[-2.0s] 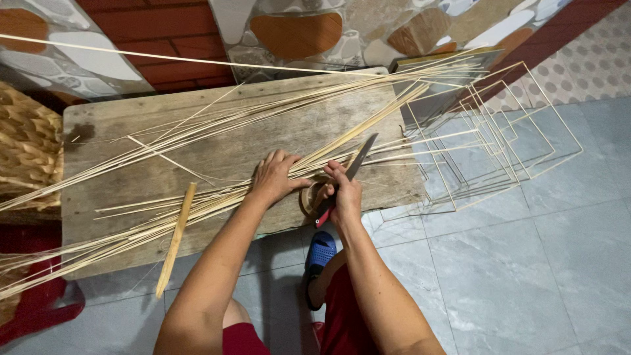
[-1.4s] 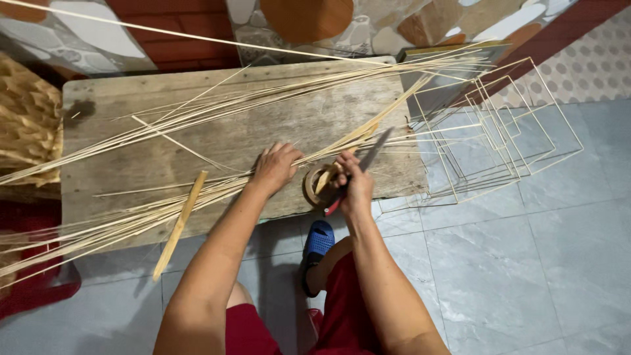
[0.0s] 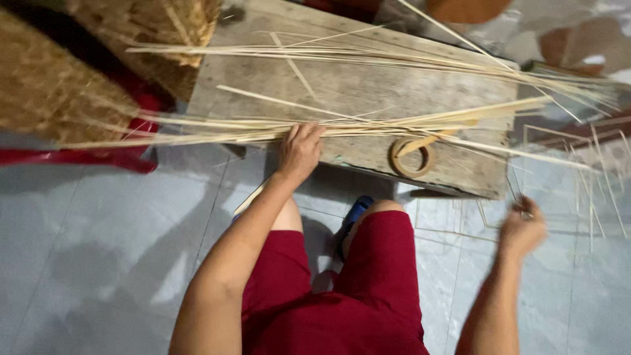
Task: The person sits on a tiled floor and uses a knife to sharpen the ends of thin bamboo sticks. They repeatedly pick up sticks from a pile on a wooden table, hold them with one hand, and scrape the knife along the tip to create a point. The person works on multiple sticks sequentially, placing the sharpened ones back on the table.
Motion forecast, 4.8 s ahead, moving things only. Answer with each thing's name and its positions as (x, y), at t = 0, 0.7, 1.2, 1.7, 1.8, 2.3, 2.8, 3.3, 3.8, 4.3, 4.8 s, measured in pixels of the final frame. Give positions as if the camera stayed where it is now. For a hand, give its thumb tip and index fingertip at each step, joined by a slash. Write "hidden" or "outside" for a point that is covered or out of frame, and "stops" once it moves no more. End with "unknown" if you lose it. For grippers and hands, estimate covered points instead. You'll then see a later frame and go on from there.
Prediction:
knife with black and red handle: (522, 202) (438, 189) (438, 196) (428, 191) (426, 175) (482, 188) (471, 195) (472, 174) (503, 180) (523, 200) (498, 195)
thin bamboo strip: (301, 106) (301, 106) (301, 106) (301, 106) (301, 106) (317, 119) (302, 95) (354, 149) (387, 214) (408, 245) (370, 228)
roll of brown tape: (412, 157) (412, 157) (412, 157) (412, 157) (413, 168) (447, 183) (438, 178) stops
low wooden table: (355, 94) (353, 96) (351, 98) (351, 112) stops
left hand: (319, 143)/(322, 130) (306, 136)/(303, 139) (299, 141)/(302, 145) (330, 153)/(331, 150) (337, 141)/(339, 137) (331, 127)/(330, 123) (320, 105)/(320, 99) (331, 155)/(335, 146) (266, 198)/(271, 191) (288, 231)/(299, 227) (251, 218)/(254, 206)
right hand: (520, 211)/(520, 198) (432, 177)/(424, 183) (430, 184)/(424, 191) (426, 186)/(430, 186) (423, 177)/(433, 178) (459, 189)/(468, 191) (459, 187)/(470, 184) (465, 159)/(457, 144) (494, 160)/(481, 152) (521, 178)/(509, 173) (470, 179)/(466, 184)

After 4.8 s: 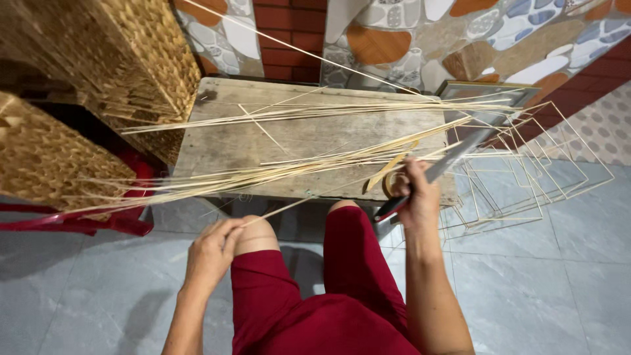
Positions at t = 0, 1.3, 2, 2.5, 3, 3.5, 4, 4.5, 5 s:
knife with black and red handle: (436, 170) (463, 231) (489, 261) (462, 268) (452, 265) (439, 265) stops
thin bamboo strip: (330, 191) (360, 234) (400, 242) (407, 258) (394, 249) (383, 254) stops
left hand: (242, 231)/(244, 221) (412, 219)/(421, 212) (427, 229)/(436, 223) (427, 245)/(433, 236) (418, 238)/(430, 227) (422, 233)/(431, 218) (422, 233)/(430, 220) (423, 231)/(436, 217) (426, 230)/(438, 219)
right hand: (412, 161)/(411, 168) (476, 232)/(442, 213) (503, 268)/(474, 232) (477, 271)/(462, 232) (469, 269)/(451, 230) (453, 265)/(443, 225) (451, 266)/(441, 224) (454, 264)/(444, 222) (453, 257)/(445, 220)

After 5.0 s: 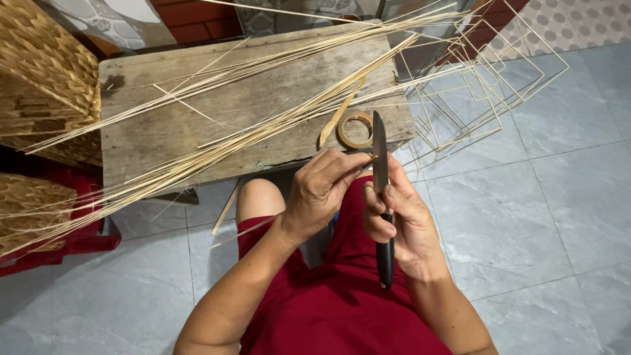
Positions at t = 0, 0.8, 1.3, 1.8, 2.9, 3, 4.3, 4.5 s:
knife with black and red handle: (382, 197) (383, 197) (375, 198) (429, 204) (366, 193) (385, 186) (398, 163) (407, 161)
thin bamboo strip: (294, 205) (318, 180) (326, 165) hidden (379, 148) (385, 156) (375, 163) (358, 179)
left hand: (360, 169)/(366, 155) (350, 173)/(358, 156) (347, 165)/(354, 149) (324, 184)/(342, 192) (321, 247)/(325, 261) (320, 261)/(324, 277) (331, 210)/(333, 222) (311, 217)/(313, 229)
right hand: (390, 189)/(380, 154) (392, 183)/(376, 152) (382, 187)/(369, 156) (406, 190)/(408, 170) (365, 203)/(366, 161) (379, 191)/(383, 152) (391, 166)/(397, 136) (399, 158)/(405, 131)

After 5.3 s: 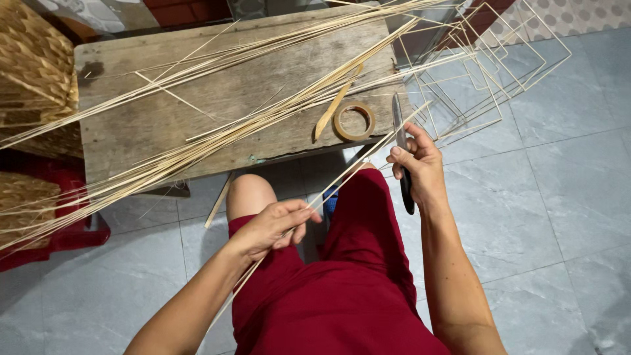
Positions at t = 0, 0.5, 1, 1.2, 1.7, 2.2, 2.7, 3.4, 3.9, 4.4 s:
knife with black and red handle: (403, 154) (425, 157) (372, 169) (383, 167) (428, 158) (463, 158) (412, 155) (459, 153) (435, 166) (387, 175)
thin bamboo strip: (311, 205) (307, 209) (330, 183) (338, 178) (391, 154) (408, 142) (372, 151) (413, 138) (382, 163) (323, 185)
thin split bamboo strip: hidden (310, 192) (308, 182) (312, 178) (289, 179) (181, 128) (316, 155) (206, 182) (226, 119) (252, 110)
left hand: (308, 211)/(315, 221) (289, 216)/(296, 227) (314, 197)/(319, 196) (317, 195)/(322, 196) (279, 205)/(284, 208) (189, 157)/(196, 156) (312, 178)/(314, 183) (235, 166)/(235, 165) (250, 116)/(239, 92) (320, 189)/(330, 178)
right hand: (394, 149)/(401, 124) (415, 141)/(425, 119) (360, 159)/(355, 155) (369, 157)/(365, 154) (423, 137)/(424, 139) (464, 133)/(465, 136) (400, 140)/(400, 137) (458, 129)/(461, 125) (429, 145)/(431, 145) (377, 156)/(375, 148)

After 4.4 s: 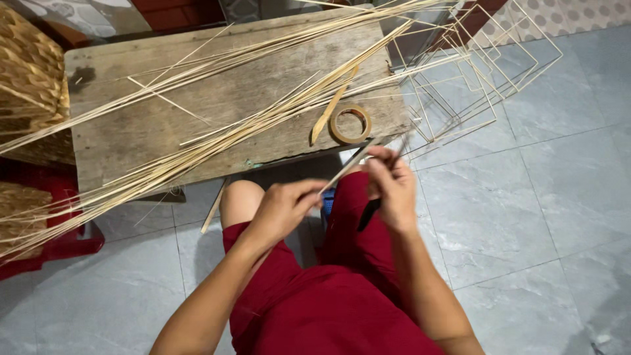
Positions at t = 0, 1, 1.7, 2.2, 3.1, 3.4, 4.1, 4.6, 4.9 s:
knife with black and red handle: (385, 181) (390, 213) (388, 210) (441, 180) (397, 202) (379, 184) (370, 227) stops
thin bamboo strip: (320, 192) (294, 223) (294, 234) (288, 206) (292, 129) (277, 161) (273, 168) stops
left hand: (318, 197)/(327, 185) (345, 189)/(350, 176) (335, 201)/(341, 184) (291, 196)/(304, 192) (314, 145)/(325, 150) (342, 190)/(340, 170) (347, 185)/(344, 167) stops
right hand: (374, 163)/(372, 155) (402, 200)/(377, 162) (397, 185)/(390, 151) (464, 157)/(448, 138) (375, 198)/(372, 192) (361, 177)/(360, 173) (379, 207)/(365, 159) (376, 208)/(364, 166) (377, 209)/(365, 167)

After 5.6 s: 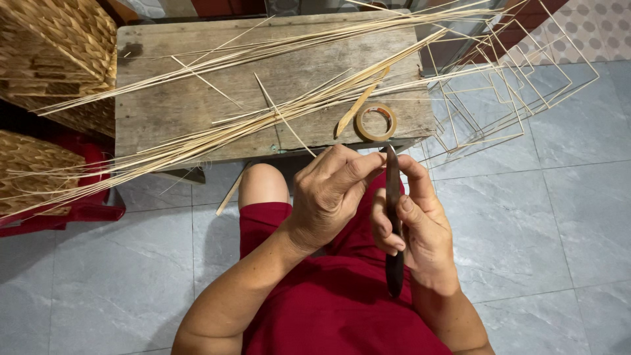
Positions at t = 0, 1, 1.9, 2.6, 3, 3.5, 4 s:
knife with black and red handle: (393, 217) (395, 214) (404, 211) (389, 207) (374, 204) (392, 207) (397, 206)
thin bamboo strip: (309, 150) (305, 152) (298, 152) (362, 148) (410, 128) (431, 123) (434, 137)
left hand: (367, 169)/(379, 158) (370, 166)/(377, 154) (375, 161)/(380, 147) (356, 154)/(356, 133) (339, 198)/(342, 216) (317, 241)/(315, 263) (311, 206)/(322, 184)
right hand: (406, 197)/(395, 159) (407, 196)/(398, 154) (414, 191)/(406, 150) (389, 192)/(387, 150) (361, 208)/(375, 169) (384, 204)/(385, 163) (388, 199)/(393, 163)

